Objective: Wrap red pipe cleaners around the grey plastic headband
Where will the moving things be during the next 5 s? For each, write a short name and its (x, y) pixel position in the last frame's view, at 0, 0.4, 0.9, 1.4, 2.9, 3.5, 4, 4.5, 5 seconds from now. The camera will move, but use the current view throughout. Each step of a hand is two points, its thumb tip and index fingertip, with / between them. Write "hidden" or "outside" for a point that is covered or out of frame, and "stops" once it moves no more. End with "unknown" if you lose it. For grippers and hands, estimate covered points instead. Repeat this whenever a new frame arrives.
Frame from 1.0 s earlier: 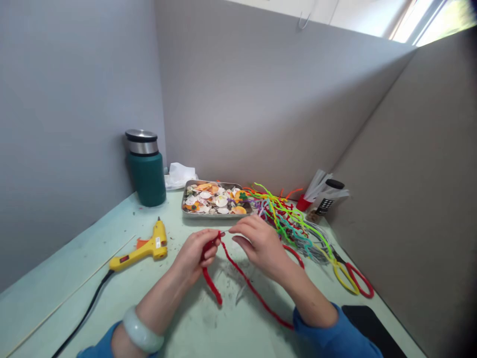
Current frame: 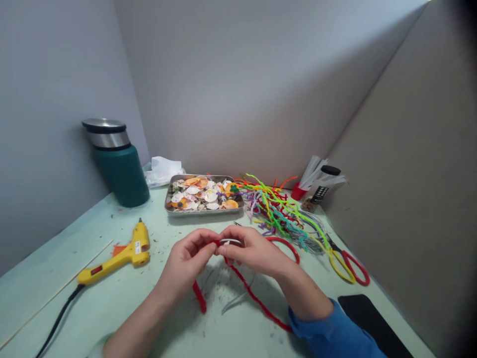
grey plastic headband partly wrapped in red: (225, 241) (224, 240) (222, 241) (220, 242) (219, 240) (209, 230) (211, 231) (214, 239) (229, 256)
red pipe cleaner: (247, 287) (244, 286) (243, 289) (241, 292) (242, 292) (238, 279) (233, 291) (263, 291) (247, 209)
left hand: (219, 242)/(218, 240) (220, 243)/(216, 240) (219, 246)/(216, 243) (219, 245)/(215, 245) (216, 240)/(215, 245) (204, 230)/(198, 239) (201, 234)/(199, 241) (212, 237)/(203, 245) (226, 249)/(222, 259)
right hand: (220, 248)/(218, 248) (224, 243)/(220, 247) (223, 242)/(220, 246) (221, 243)/(219, 245) (221, 240)/(219, 243) (222, 244)/(217, 247) (214, 258)/(210, 260) (215, 254)/(209, 257) (229, 226)/(228, 233)

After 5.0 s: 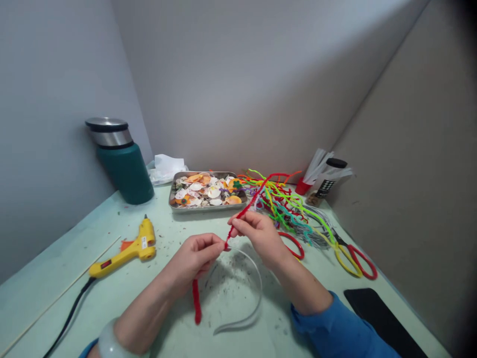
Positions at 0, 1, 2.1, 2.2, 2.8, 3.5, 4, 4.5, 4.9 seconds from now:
grey plastic headband partly wrapped in red: (233, 250) (230, 239) (221, 230) (221, 230) (225, 233) (224, 233) (221, 231) (217, 227) (218, 228)
red pipe cleaner: (250, 204) (246, 208) (220, 248) (221, 249) (226, 244) (235, 254) (241, 262) (219, 247) (210, 251)
left hand: (230, 243)/(226, 253) (227, 243)/(226, 237) (212, 228)/(207, 238) (211, 227)/(206, 239) (220, 235)/(220, 233) (220, 232)/(218, 234) (214, 233)/(206, 241) (213, 228)/(206, 237) (213, 229)/(208, 235)
right hand: (232, 221)/(231, 227) (225, 234)/(230, 243) (224, 247)/(218, 236) (225, 248)/(217, 237) (228, 235)/(222, 240) (226, 245)/(226, 251) (228, 236)/(226, 241) (216, 259)/(216, 251) (212, 258)/(209, 262)

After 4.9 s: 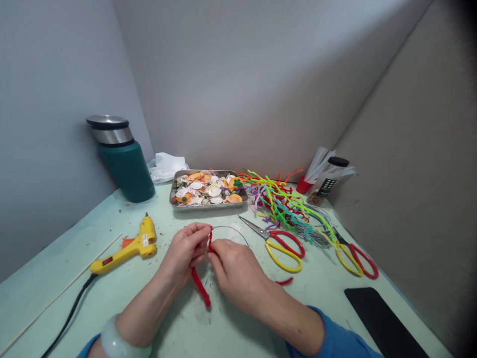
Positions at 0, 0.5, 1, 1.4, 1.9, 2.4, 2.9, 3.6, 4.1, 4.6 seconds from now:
grey plastic headband partly wrapped in red: (218, 226) (227, 235) (234, 246) (232, 243) (230, 239) (225, 232) (225, 234) (229, 239) (226, 233) (225, 233)
red pipe cleaner: (211, 249) (231, 228) (232, 231) (235, 247) (226, 239) (228, 244) (220, 236) (224, 237) (223, 240) (222, 245)
left hand: (214, 227)/(208, 233) (225, 234)/(221, 239) (231, 246)/(225, 249) (230, 244)/(225, 240) (224, 234)/(224, 239) (217, 229)/(216, 238) (219, 232)/(216, 236) (222, 237)/(218, 242) (220, 232)/(221, 236) (220, 231)/(217, 240)
right hand: (213, 255)/(210, 260) (229, 231)/(232, 246) (235, 226)/(238, 233) (230, 244)/(235, 253) (226, 239)/(226, 245) (227, 223)/(223, 232) (223, 241)/(225, 244) (229, 230)/(229, 235) (222, 245)/(228, 249) unknown

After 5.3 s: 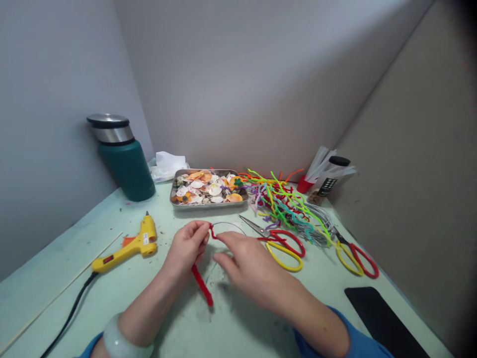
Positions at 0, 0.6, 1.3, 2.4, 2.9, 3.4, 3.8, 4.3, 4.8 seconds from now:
grey plastic headband partly wrapped in red: (218, 223) (221, 227) (232, 245) (231, 240) (223, 234) (226, 225) (238, 214) (237, 214) (244, 208)
red pipe cleaner: (215, 237) (219, 235) (229, 232) (227, 246) (229, 249) (223, 227) (242, 220) (240, 220) (249, 216)
left hand: (214, 222)/(209, 232) (219, 226)/(215, 233) (227, 238)/(224, 248) (229, 241)/(228, 240) (225, 233)/(219, 238) (218, 227)/(218, 240) (216, 229)/(223, 229) stops
right hand: (218, 252)/(214, 245) (222, 241)/(221, 249) (233, 227)/(232, 232) (226, 246)/(227, 252) (225, 234)/(222, 238) (231, 223)/(229, 225) (242, 212)/(243, 217) (240, 213)/(239, 219) (247, 207)/(249, 213)

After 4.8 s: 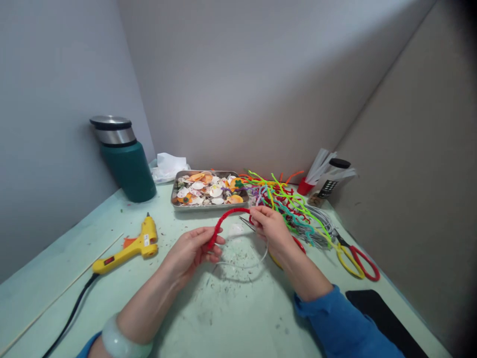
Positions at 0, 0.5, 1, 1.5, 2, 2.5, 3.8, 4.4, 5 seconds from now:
grey plastic headband partly wrapped in red: (245, 210) (244, 212) (241, 214) (238, 219) (230, 231) (229, 238) (232, 246) (230, 243) (229, 235)
red pipe cleaner: (250, 218) (247, 219) (244, 221) (241, 224) (228, 234) (231, 239) (228, 246) (225, 242) (224, 236)
left hand: (216, 230)/(221, 232) (219, 228)/(221, 232) (216, 227)/(220, 234) (218, 226)/(224, 234) (222, 230)/(216, 245) (226, 236)/(224, 235) (227, 245)/(224, 249) (227, 241)/(221, 247) (223, 234)/(221, 239)
right hand: (248, 208)/(250, 214) (245, 212)/(247, 217) (243, 213)/(245, 219) (238, 217)/(240, 223) (231, 224)/(229, 234) (232, 223)/(232, 231) (229, 240)/(233, 246) (228, 237)/(234, 244) (230, 235)/(231, 239)

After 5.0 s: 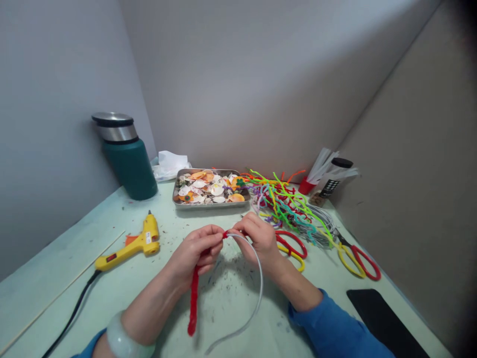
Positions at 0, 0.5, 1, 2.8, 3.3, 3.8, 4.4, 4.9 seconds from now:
grey plastic headband partly wrapped in red: (230, 234) (230, 232) (228, 233) (221, 223) (219, 220) (224, 224) (223, 226) (233, 238)
red pipe cleaner: (226, 235) (226, 236) (223, 241) (217, 238) (249, 271) (226, 235) (222, 235) (230, 231)
left hand: (225, 233)/(223, 238) (226, 229)/(222, 231) (226, 229)/(223, 236) (215, 221)/(214, 228) (212, 222)/(213, 225) (217, 223)/(217, 223) (218, 223)/(214, 228) (229, 231)/(225, 241)
right hand: (232, 233)/(232, 237) (224, 234)/(230, 243) (223, 241)/(234, 252) (218, 241)/(213, 240) (233, 225)/(236, 233) (225, 240)/(224, 247) (231, 244)/(231, 250) (235, 228)/(231, 236)

